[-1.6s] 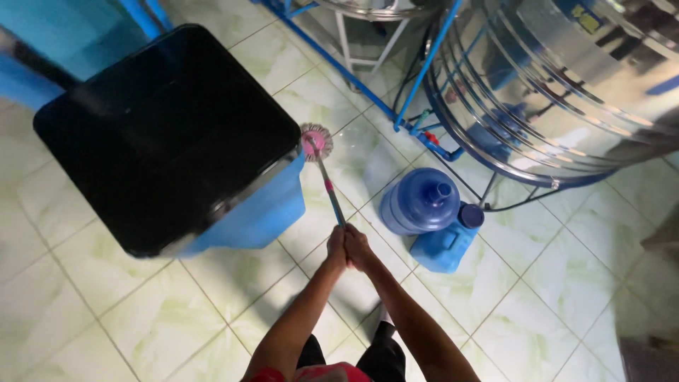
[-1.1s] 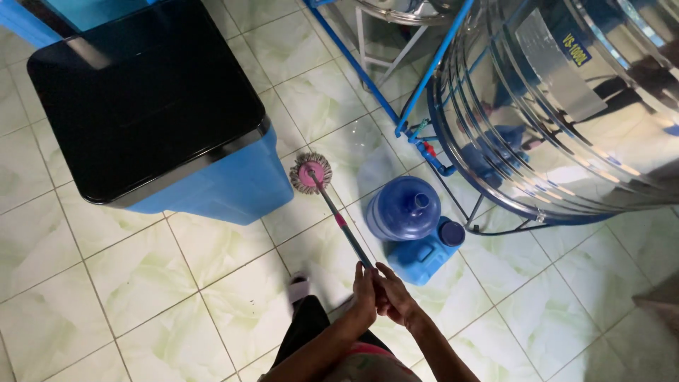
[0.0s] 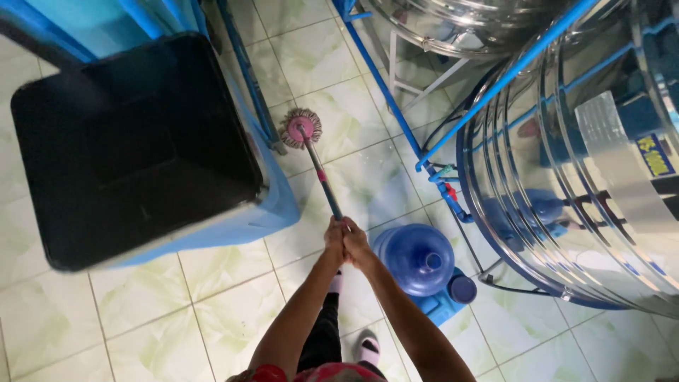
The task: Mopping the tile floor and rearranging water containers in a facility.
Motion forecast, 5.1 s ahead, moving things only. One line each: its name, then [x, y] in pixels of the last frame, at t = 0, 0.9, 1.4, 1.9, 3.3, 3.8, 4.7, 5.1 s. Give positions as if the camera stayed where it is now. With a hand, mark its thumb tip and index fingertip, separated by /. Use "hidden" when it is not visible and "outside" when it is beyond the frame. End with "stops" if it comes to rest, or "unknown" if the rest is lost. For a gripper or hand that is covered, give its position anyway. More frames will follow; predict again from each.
pink spin mop: [318, 168] [342, 251] [323, 260] [295, 285] [171, 277] [143, 247] [190, 241] [190, 241]
left hand: [339, 220]/[340, 214] [370, 319]/[363, 306] [340, 329]/[338, 316] [288, 364]/[297, 352] [170, 263]/[189, 265] [138, 212]/[149, 201] [190, 282]/[195, 277] [271, 337]/[278, 310]
right hand: [343, 223]/[338, 216] [375, 330]/[373, 317] [340, 344]/[338, 330] [283, 379]/[289, 364] [93, 299]/[102, 286] [91, 208]/[107, 191] [184, 284]/[209, 270] [275, 347]/[300, 342]

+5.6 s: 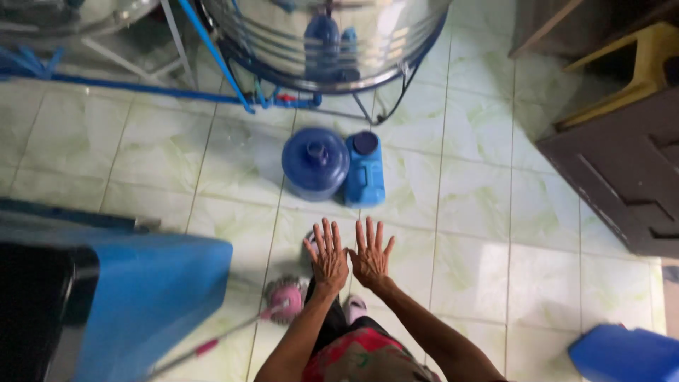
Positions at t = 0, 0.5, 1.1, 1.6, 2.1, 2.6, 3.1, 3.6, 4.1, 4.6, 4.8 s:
round blue water jug: [315, 162] [315, 162] [276, 176] [279, 177] [362, 174] [452, 157] [494, 136] [509, 123] [523, 138] stops
light blue jerrycan with dark cap: [364, 170] [364, 170] [345, 175] [347, 185] [426, 201] [490, 212] [537, 181] [549, 168] [534, 192] [523, 221] [523, 221]
left hand: [346, 246]/[332, 221] [323, 166]/[310, 141] [285, 137]/[259, 128] [301, 142]/[280, 132] [406, 155]/[391, 134] [518, 135]/[509, 112] [573, 98]/[560, 80] [592, 80]/[577, 61] [571, 102]/[548, 87] [547, 138]/[525, 123] [532, 138]/[510, 125]
right hand: [348, 249]/[360, 220] [324, 168]/[334, 141] [335, 178]/[353, 161] [351, 178]/[362, 177] [428, 204]/[441, 208] [499, 209]/[510, 217] [547, 178]/[559, 184] [558, 165]/[570, 169] [536, 191]/[550, 188] [537, 144]/[538, 123] [533, 140]/[528, 117]

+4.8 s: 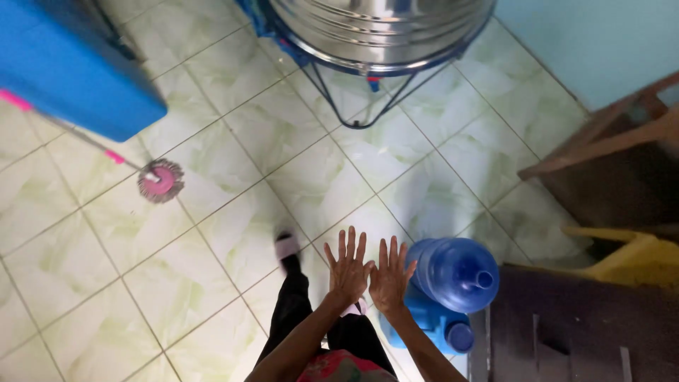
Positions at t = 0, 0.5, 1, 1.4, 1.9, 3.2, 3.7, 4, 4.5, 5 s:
pink spin mop: [106, 152] [106, 152] [106, 152] [106, 152] [106, 152] [38, 192] outside [2, 250] [74, 178] [155, 117]
left hand: [372, 262]/[361, 233] [256, 246]/[233, 223] [125, 244]/[87, 231] outside outside [9, 199]/[9, 213] [32, 252]/[42, 258] [51, 277]/[53, 280] [91, 212]/[93, 215] [129, 158]/[143, 163]
right hand: [370, 264]/[383, 242] [257, 249]/[265, 223] [133, 245]/[121, 219] [11, 221]/outside outside outside outside outside [5, 228]/outside [117, 163]/[118, 160]

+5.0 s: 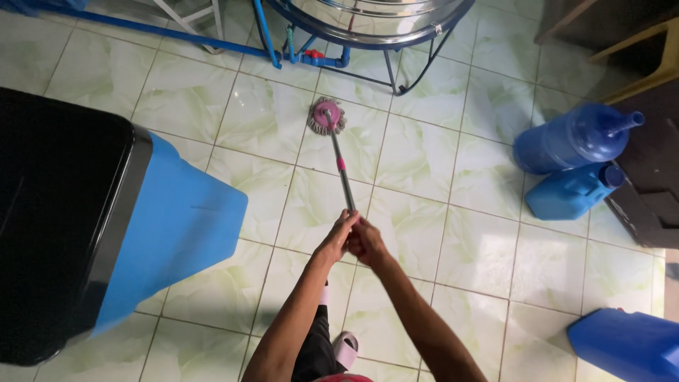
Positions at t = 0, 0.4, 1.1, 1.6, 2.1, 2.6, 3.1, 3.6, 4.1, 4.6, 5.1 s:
pink spin mop: [341, 163] [342, 128] [338, 152] [339, 127] [356, 117] [364, 131] [374, 179] [394, 181] [411, 214] [448, 156] [445, 174]
left hand: [354, 211]/[352, 211] [360, 181]/[353, 178] [368, 204]/[364, 202] [377, 175]/[368, 171] [385, 173]/[381, 170] [383, 187]/[379, 184] [380, 253]/[379, 246] [398, 248]/[394, 247] [417, 288]/[411, 286] [470, 204]/[463, 206] [474, 235]/[468, 237]
right hand: [354, 221]/[351, 219] [362, 175]/[361, 171] [370, 209]/[368, 201] [373, 175]/[371, 170] [383, 172]/[381, 164] [380, 187]/[380, 180] [374, 252]/[378, 240] [389, 249]/[395, 237] [405, 289]/[411, 277] [458, 205]/[457, 197] [480, 240]/[479, 228]

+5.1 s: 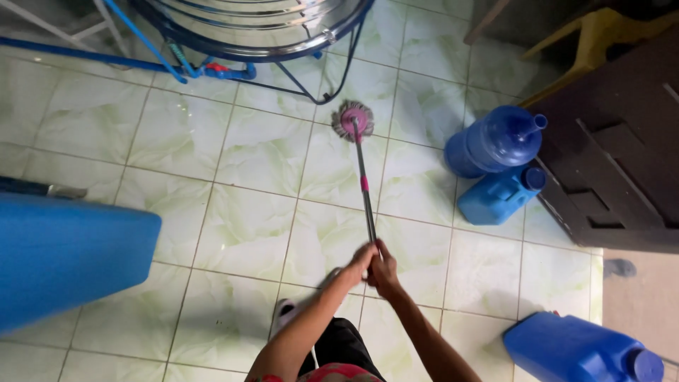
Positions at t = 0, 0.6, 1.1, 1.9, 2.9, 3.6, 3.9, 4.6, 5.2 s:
pink spin mop: [364, 181] [246, 216] [241, 244] [217, 266] [250, 222] [137, 181] [86, 160] [26, 136] outside
left hand: [375, 245]/[374, 247] [293, 259]/[304, 270] [313, 251]/[305, 254] [282, 252]/[271, 258] [303, 225]/[294, 229] [191, 182]/[195, 180] [147, 163]/[153, 163] [109, 141]/[112, 147] [43, 129]/[49, 136]
right hand: [373, 252]/[377, 238] [285, 276]/[284, 264] [317, 274]/[307, 262] [288, 268]/[281, 271] [314, 227]/[305, 229] [195, 186]/[184, 185] [149, 168]/[138, 167] [101, 136]/[94, 141] [23, 121]/[19, 126]

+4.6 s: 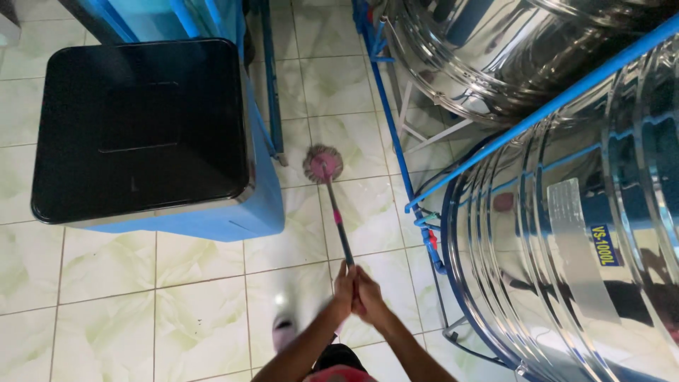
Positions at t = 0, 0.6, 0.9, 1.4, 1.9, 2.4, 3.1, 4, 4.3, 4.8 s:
pink spin mop: [336, 212] [322, 164] [308, 103] [306, 86] [356, 172] [362, 164] [355, 73] [365, 194] [375, 180] [369, 102]
left hand: [353, 266]/[349, 259] [344, 206]/[340, 204] [324, 143]/[323, 142] [328, 128]/[322, 129] [371, 233]/[360, 226] [371, 221]/[364, 215] [361, 112]/[362, 114] [368, 252]/[363, 246] [376, 237]/[372, 232] [368, 153]/[365, 149]
right hand: [357, 273]/[351, 268] [347, 209]/[342, 203] [326, 141]/[321, 136] [331, 124]/[325, 121] [372, 236]/[367, 230] [373, 227]/[369, 219] [361, 108]/[358, 106] [369, 259]/[369, 250] [376, 242]/[376, 233] [370, 148]/[367, 143]

